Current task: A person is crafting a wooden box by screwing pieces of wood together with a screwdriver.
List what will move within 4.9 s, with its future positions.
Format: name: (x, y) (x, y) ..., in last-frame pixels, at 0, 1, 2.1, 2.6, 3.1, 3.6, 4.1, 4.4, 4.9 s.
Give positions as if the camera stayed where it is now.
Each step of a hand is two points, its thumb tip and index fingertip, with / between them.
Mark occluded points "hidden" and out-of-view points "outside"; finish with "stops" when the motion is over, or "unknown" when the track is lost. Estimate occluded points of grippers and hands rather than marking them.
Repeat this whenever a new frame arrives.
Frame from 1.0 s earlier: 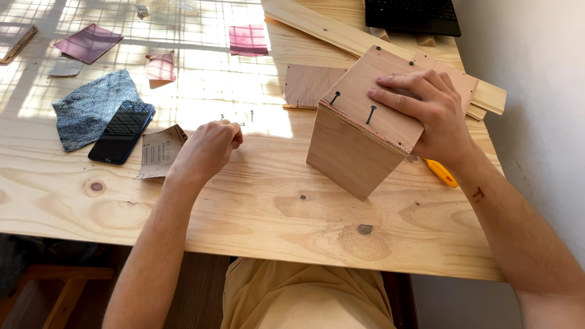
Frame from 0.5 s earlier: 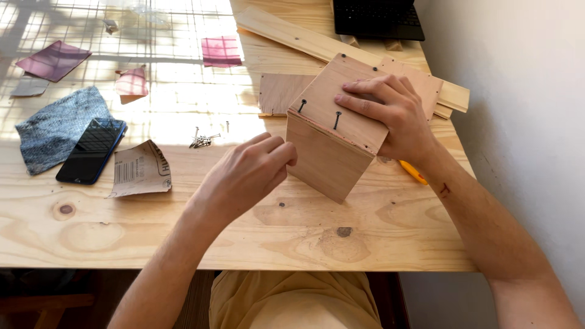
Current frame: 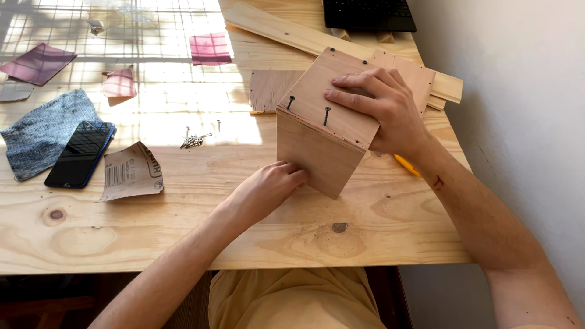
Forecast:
yellow-handled screwdriver: (405, 164) (405, 164) (428, 146) (492, 19) (416, 29) (410, 43) (407, 42) (406, 38) (402, 44)
small black screw: hidden (312, 187) (351, 136) (360, 138) stops
left hand: (289, 187)/(296, 186) (302, 189)/(307, 188) (357, 137)/(359, 136) (360, 142)/(363, 131) (361, 145)/(360, 127) (358, 143)/(361, 124) (356, 143)/(360, 125) (330, 122)/(322, 116) (311, 128)/(302, 103)
right hand: (333, 130)/(329, 97) (339, 135)/(328, 95) (438, 156)/(441, 145) outside outside outside outside outside (421, 6)/outside

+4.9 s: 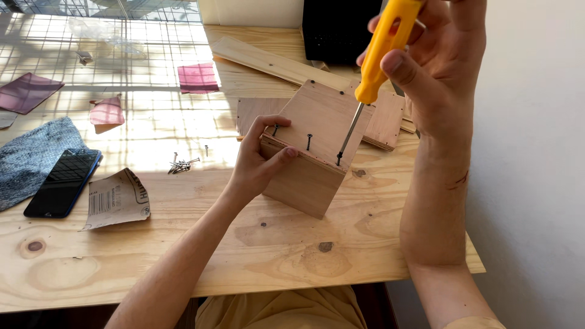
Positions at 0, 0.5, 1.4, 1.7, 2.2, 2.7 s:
yellow-handled screwdriver: (372, 79) (374, 81) (374, 80) (378, 89) (364, 83) (368, 86)
left hand: (297, 149)/(288, 126) (302, 160)/(287, 131) stops
right hand: (386, 47)/outside (390, 54)/outside (381, 54)/outside (366, 80)/(410, 18) (373, 66)/(391, 11) (372, 66)/(403, 16)

